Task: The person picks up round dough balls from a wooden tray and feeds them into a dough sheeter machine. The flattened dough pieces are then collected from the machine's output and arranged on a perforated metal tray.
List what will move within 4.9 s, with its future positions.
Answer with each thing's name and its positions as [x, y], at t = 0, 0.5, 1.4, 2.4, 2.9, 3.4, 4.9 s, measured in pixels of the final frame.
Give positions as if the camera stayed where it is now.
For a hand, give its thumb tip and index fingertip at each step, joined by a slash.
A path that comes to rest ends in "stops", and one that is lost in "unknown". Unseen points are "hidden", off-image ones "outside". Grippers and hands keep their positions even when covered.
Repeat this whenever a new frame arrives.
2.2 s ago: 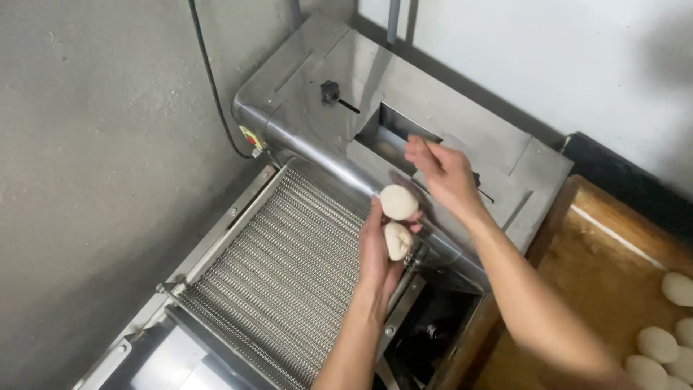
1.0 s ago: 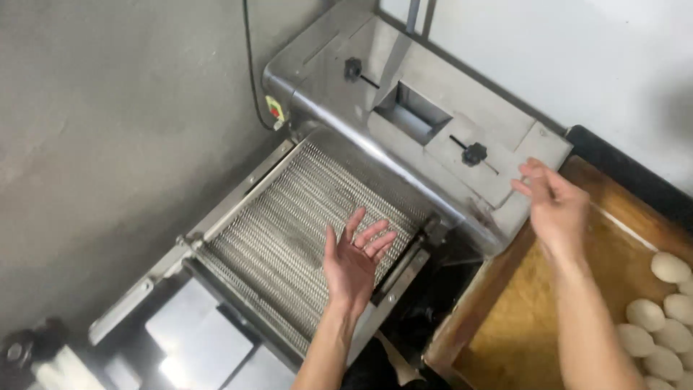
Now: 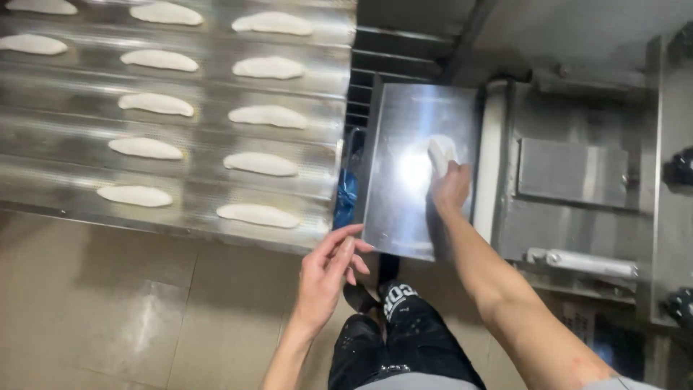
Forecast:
elongated dough roll: [442, 155] [234, 82] hidden [41, 85] stops
elongated dough roll: hidden hidden [408, 139] [96, 120] [31, 126] stops
elongated dough roll: hidden hidden hidden hidden [292, 103] [453, 158] outside
left hand: [351, 244]/[364, 227] [249, 77]/[268, 69] unknown
right hand: [436, 172]/[448, 166] [307, 117]/[305, 85] [393, 140]/[398, 140] [93, 127]/[100, 110] [180, 92]/[192, 85] [455, 179]/[463, 171] outside

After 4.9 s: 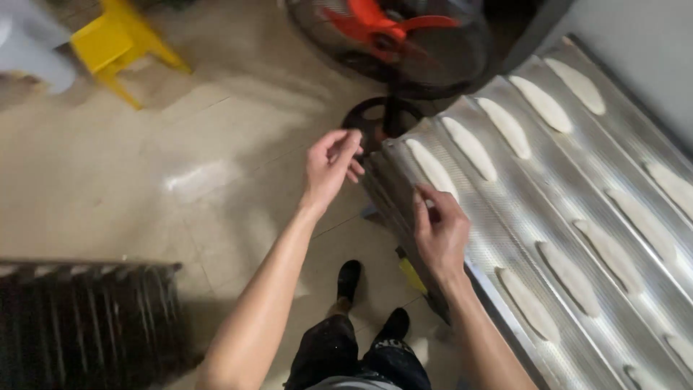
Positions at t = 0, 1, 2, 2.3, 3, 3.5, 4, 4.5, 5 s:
perforated metal baguette tray: hidden [20, 328] [393, 285] [565, 286] [536, 229] stops
left hand: [360, 140]/[358, 136] outside [246, 335]/[249, 340] [413, 259]/[388, 256] [471, 214]/[445, 224] outside outside outside outside
right hand: [413, 200]/[412, 185] [16, 368]/[21, 370] outside outside outside outside outside outside outside

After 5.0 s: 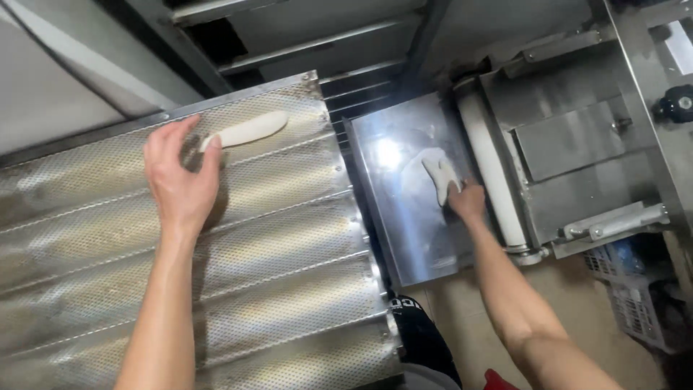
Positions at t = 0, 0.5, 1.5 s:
elongated dough roll: [449, 177] [468, 151] [259, 190]
left hand: [218, 144]/[203, 125] [375, 149]/[374, 134] [218, 197]/[215, 188]
right hand: [451, 180]/[458, 182] [461, 156]/[467, 143] [444, 174]/[451, 168]

